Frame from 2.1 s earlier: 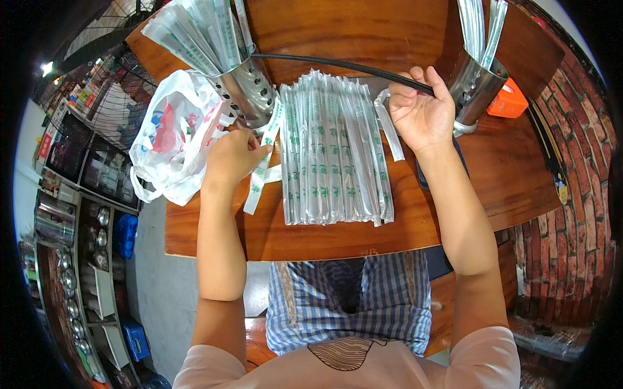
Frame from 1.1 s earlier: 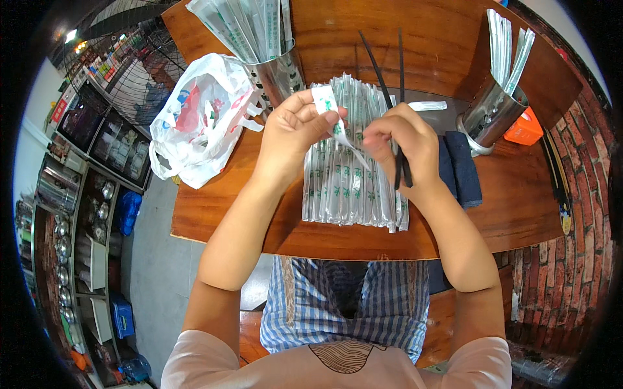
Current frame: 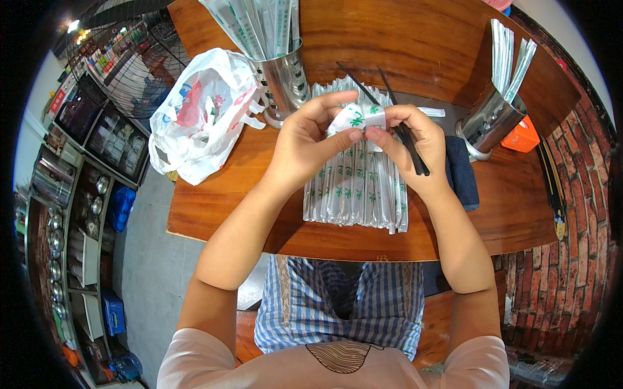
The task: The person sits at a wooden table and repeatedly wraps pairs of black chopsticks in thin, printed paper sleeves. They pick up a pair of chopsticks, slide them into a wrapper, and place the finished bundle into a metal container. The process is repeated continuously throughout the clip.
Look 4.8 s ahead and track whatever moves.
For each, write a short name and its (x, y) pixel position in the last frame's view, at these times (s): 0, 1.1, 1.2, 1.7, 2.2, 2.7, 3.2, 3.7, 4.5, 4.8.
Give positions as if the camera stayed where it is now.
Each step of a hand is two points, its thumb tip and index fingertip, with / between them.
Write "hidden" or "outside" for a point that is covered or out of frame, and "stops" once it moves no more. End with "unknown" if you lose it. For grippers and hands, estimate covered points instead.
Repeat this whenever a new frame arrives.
pair of black chopsticks: (394, 117) (388, 129) (386, 130) (383, 122) (428, 91) (461, 87) (415, 91) (405, 105) (388, 118) (399, 123)
white paper sleeve with green print: (356, 119) (344, 114) (341, 118) (340, 120) (389, 89) (433, 83) (404, 101) (383, 106) (374, 120) (357, 107)
white paper sleeve with green print: (354, 119) (340, 112) (339, 115) (335, 119) (288, 103) (283, 136) (276, 138) stops
left hand: (358, 136)/(356, 95) (344, 121)/(343, 96) (348, 125)/(343, 96) (351, 130)/(347, 107) (294, 106)/(298, 101) (267, 131)/(264, 132) (365, 133)/(388, 141) (360, 124)/(376, 110) (367, 146)/(383, 143) (356, 126)/(353, 129)
right hand: (370, 132)/(377, 121) (359, 148)/(378, 130) (356, 153)/(376, 137) (360, 142)/(376, 132) (436, 97)/(441, 92) (480, 96)/(481, 89) (428, 106)/(426, 100) (411, 114)/(411, 105) (383, 120)/(384, 112) (382, 121)/(381, 111)

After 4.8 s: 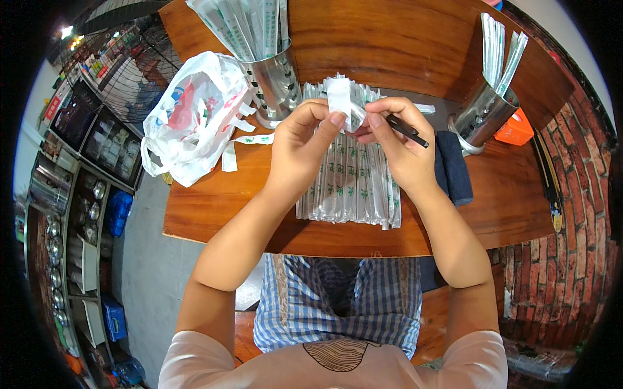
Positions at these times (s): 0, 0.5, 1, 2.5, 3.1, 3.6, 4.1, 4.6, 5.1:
pair of black chopsticks: (387, 119) (388, 118) (380, 118) (406, 107) (391, 119) (416, 84) (389, 106) (387, 115) (422, 113)
white paper sleeve with green print: (346, 105) (363, 126) (325, 107) (324, 129) (347, 133) (299, 163) (291, 163) (298, 166) (293, 176)
left hand: (345, 123)/(342, 126) (358, 141)/(354, 139) (307, 98)/(313, 109) (221, 95)/(189, 75) (354, 137)/(352, 131) (312, 100)/(318, 105) (295, 95)/(299, 101) (293, 91)/(295, 101) (318, 104)/(325, 110)
right hand: (371, 118)/(370, 107) (367, 124)/(368, 119) (343, 154)/(353, 115) (381, 116)/(388, 117) (367, 132)/(371, 126) (506, 97)/(461, 83) (482, 89)/(443, 102) (437, 85)/(418, 104) (418, 91)/(405, 102)

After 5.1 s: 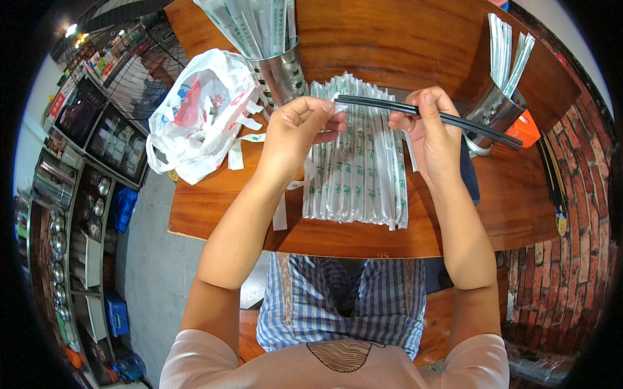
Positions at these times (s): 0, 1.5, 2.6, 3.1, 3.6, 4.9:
pair of black chopsticks: (430, 114) (436, 121) (391, 116) (379, 142) (383, 148) (349, 189)
white paper sleeve with green print: (300, 175) (319, 167) (319, 155) (328, 193) (319, 206) (342, 210)
left hand: (326, 103)/(333, 109) (363, 143)/(364, 136) (331, 106)/(349, 113) (359, 162)/(363, 171) (354, 178)/(357, 183) (370, 151)/(356, 158)
right hand: (426, 91)/(413, 102) (407, 104)/(392, 127) (433, 85)/(417, 98) (412, 90)/(400, 109) (436, 81)/(421, 90) (394, 106)/(371, 102)

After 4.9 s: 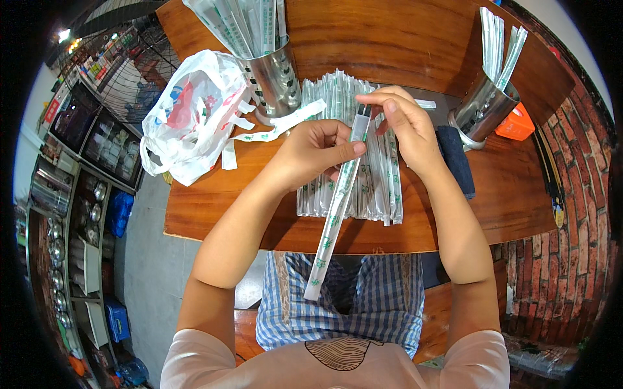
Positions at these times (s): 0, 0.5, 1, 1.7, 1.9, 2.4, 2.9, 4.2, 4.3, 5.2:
pair of black chopsticks: (343, 185) (340, 196) (341, 194) (366, 170) (364, 174) (361, 177) (358, 183) (367, 177) (367, 175) (355, 104)
white paper sleeve with green print: (337, 206) (338, 204) (340, 198) (365, 173) (362, 176) (359, 180) (356, 186) (366, 178) (366, 177) (358, 104)
left hand: (363, 147)/(349, 154) (364, 149)/(347, 154) (365, 145)/(354, 150) (364, 194)/(357, 191) (365, 193)/(361, 193) (368, 193)/(367, 188) (369, 182)/(366, 183) (367, 180)/(354, 181) (367, 178)/(354, 180) (321, 100)/(333, 104)
right hand: (386, 101)/(363, 97) (378, 115)/(364, 116) (359, 120)/(356, 123) (414, 84)/(410, 88) (411, 83)/(408, 88) (408, 83)/(403, 86) (401, 89)/(401, 88) (397, 93)/(389, 98) (399, 91)/(389, 97) (354, 135)/(348, 135)

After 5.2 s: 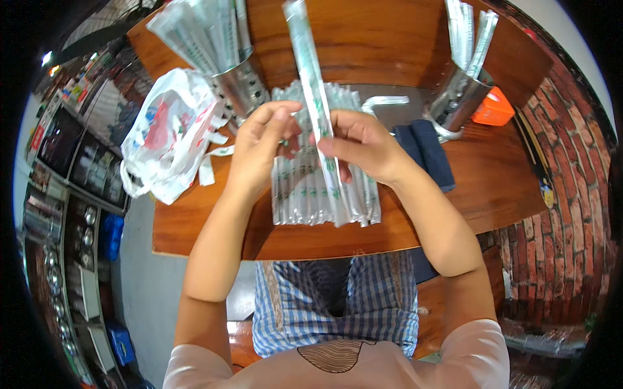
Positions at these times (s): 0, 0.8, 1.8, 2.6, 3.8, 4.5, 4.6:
pair of black chopsticks: (317, 109) (482, 51) hidden hidden hidden hidden hidden
white paper sleeve with green print: (317, 109) (482, 51) (477, 47) stops
left hand: (284, 109)/(299, 111) (288, 114)/(286, 119) (305, 137)/(302, 130) (302, 143)/(295, 142) (271, 100)/(295, 115) (280, 106)/(282, 107) (282, 106)/(282, 108)
right hand: (318, 140)/(315, 140) (478, 62)/(485, 61) (315, 147)/(328, 148) (313, 153)/(316, 144) (388, 70)/(378, 76) (395, 71)/(384, 74) (396, 71)/(385, 75)

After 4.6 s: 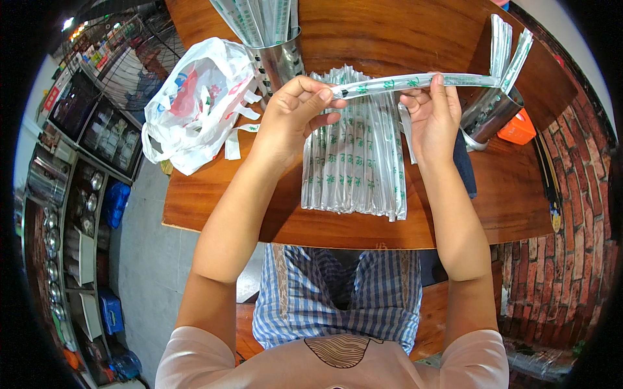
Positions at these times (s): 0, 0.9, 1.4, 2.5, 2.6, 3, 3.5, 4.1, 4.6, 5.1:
white paper sleeve with green print: (250, 128) (250, 128) (250, 128) (250, 128) (250, 128) (288, 112) (318, 97) (349, 127) (344, 90) (343, 103)
pair of black chopsticks: (417, 81) (400, 87) (389, 98) (399, 91) (395, 97) (409, 93) (391, 105) (393, 108) (405, 104) (373, 118)
crinkled green-printed chopstick wrapper: (417, 81) (422, 81) (412, 81) (425, 97) stops
left hand: (328, 90)/(327, 91) (324, 88)/(333, 97) (356, 136)/(351, 142) (347, 135)/(340, 139) (347, 139)/(341, 144) (288, 101)/(283, 94) (323, 99)/(320, 101) (355, 124)/(352, 132) (334, 98)/(348, 104) (341, 103)/(337, 97)
right hand: (441, 76)/(429, 77) (426, 76)/(414, 80) (413, 73)/(405, 79) (411, 98)/(416, 74) (399, 98)/(379, 89) (417, 78)/(403, 87) (389, 93)/(377, 101) (378, 92)/(381, 103) (397, 84)/(392, 90) (343, 122)/(350, 129)

